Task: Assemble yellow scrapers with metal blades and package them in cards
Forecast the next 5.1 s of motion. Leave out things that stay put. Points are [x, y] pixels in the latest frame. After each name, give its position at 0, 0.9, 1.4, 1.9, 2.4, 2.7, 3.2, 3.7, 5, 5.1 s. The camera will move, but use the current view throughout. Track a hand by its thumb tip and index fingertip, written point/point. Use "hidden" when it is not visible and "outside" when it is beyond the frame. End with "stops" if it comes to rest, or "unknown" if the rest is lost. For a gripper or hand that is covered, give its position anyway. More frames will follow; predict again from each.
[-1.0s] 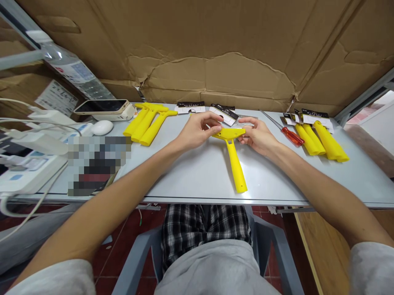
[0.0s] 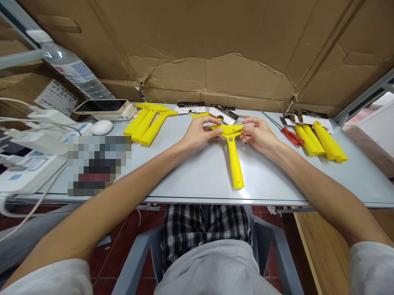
yellow scraper with metal blade: [234, 157] [233, 156] [234, 156] [236, 154] [235, 153] [234, 153] [234, 155] [236, 156] [244, 164] [244, 164]
yellow blade clamp plate: [228, 129] [229, 131] [227, 131] [230, 129] [230, 128] [229, 128] [230, 130] [231, 131] [236, 137] [236, 137]
left hand: [228, 131]/[221, 126] [226, 133]/[222, 128] [222, 125]/[220, 122] [222, 127]/[221, 131] [219, 128]/[219, 131] [219, 127]/[219, 131] [220, 129]/[220, 132] [222, 128]/[222, 133] [234, 133]/[230, 141] [233, 134]/[230, 141]
right hand: [240, 131]/[243, 122] [239, 127]/[238, 125] [237, 129]/[240, 125] [239, 128]/[242, 122] [244, 120]/[245, 122] [255, 135]/[250, 133] [249, 144]/[244, 143] [254, 140]/[251, 141] [232, 134]/[229, 135] [232, 134]/[229, 135]

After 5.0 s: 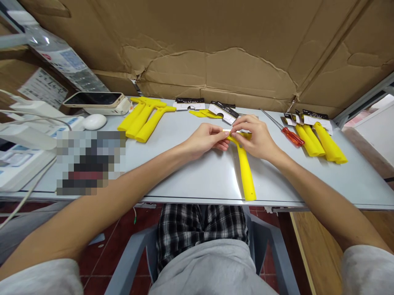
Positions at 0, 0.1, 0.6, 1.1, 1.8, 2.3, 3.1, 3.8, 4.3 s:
left hand: [234, 132]/[230, 140] [233, 133]/[230, 140] [231, 132]/[229, 138] [230, 130]/[228, 136] [229, 131]/[228, 137] [231, 130]/[228, 137] [231, 131]/[228, 138] [231, 131]/[228, 137] [227, 127]/[225, 133]
right hand: [232, 133]/[230, 133] [232, 133]/[229, 134] [234, 133]/[229, 134] [243, 133]/[229, 132] [243, 133]/[229, 134] [242, 133]/[228, 133] [242, 134]/[228, 134] [242, 133]/[229, 132] [235, 126]/[237, 133]

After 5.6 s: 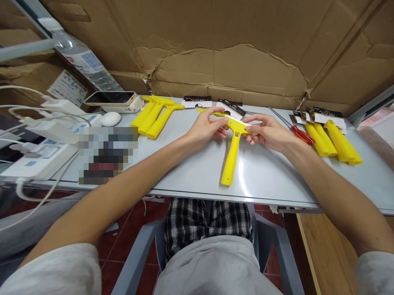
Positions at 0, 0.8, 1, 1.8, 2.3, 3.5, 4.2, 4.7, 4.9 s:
yellow scraper with metal blade: [233, 151] [226, 147] [225, 147] [224, 133] [225, 134] [219, 132] [228, 133] stops
left hand: [229, 120]/[226, 111] [237, 143]/[231, 112] [237, 144]/[233, 117] [228, 138]/[234, 117] [229, 137]/[235, 121] [224, 133]/[229, 125] [229, 138]/[235, 120] stops
right hand: [245, 130]/[243, 123] [243, 128]/[244, 122] [243, 129]/[243, 123] [239, 134]/[237, 117] [237, 135]/[237, 117] [245, 115]/[244, 115] [238, 129]/[238, 125] [237, 130]/[239, 117] [236, 131]/[239, 118]

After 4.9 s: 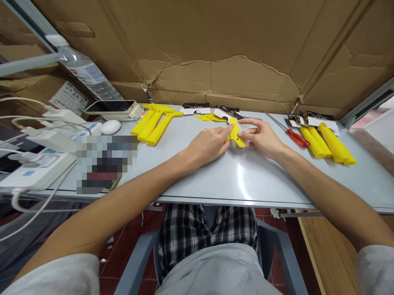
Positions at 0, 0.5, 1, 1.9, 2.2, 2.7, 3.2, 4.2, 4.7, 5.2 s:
yellow scraper with metal blade: [227, 138] [228, 138] [230, 139] [227, 136] [228, 137] [228, 136] [225, 137] [213, 145] [215, 148] [216, 148]
yellow blade clamp plate: [236, 132] [237, 133] [240, 134] [236, 130] [237, 130] [237, 131] [236, 131] [228, 123] [232, 126] [231, 126]
left hand: [227, 142]/[232, 127] [227, 143]/[234, 127] [229, 144]/[236, 129] [225, 140]/[231, 124] [228, 141]/[233, 124] [226, 141]/[233, 125] [226, 139]/[231, 125] [228, 136]/[224, 131] [232, 141]/[229, 139] [232, 140]/[229, 141]
right hand: [234, 135]/[236, 123] [236, 131]/[236, 125] [233, 134]/[234, 129] [236, 128]/[236, 131] [234, 135]/[235, 136] [233, 136]/[234, 136] [236, 125]/[236, 134] [249, 132]/[246, 134] [241, 129]/[240, 129] [240, 133]/[240, 133]

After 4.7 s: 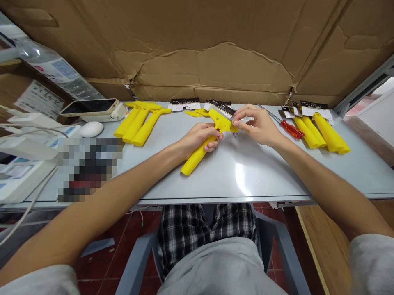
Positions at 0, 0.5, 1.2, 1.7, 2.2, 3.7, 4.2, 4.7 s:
yellow blade clamp plate: [222, 121] [221, 121] [221, 121] [222, 122] [222, 122] [217, 119] [210, 114] [212, 115]
red-handled screwdriver: [283, 125] [283, 125] [283, 125] [283, 125] [283, 125] hidden [278, 91] [285, 86]
left hand: [223, 137]/[220, 135] [223, 136]/[220, 137] [224, 137]/[220, 137] [224, 139]/[220, 140] [225, 139]/[220, 139] [217, 132]/[214, 128] [213, 127]/[208, 123] [214, 128]/[210, 123]

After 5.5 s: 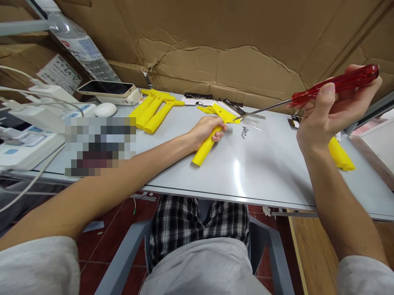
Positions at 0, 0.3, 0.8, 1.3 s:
red-handled screwdriver: [304, 97] [301, 98] [298, 102] [299, 98]
right hand: [337, 89]/[349, 72] [328, 92]/[344, 75] [321, 101]/[355, 62] [325, 91]/[366, 51]

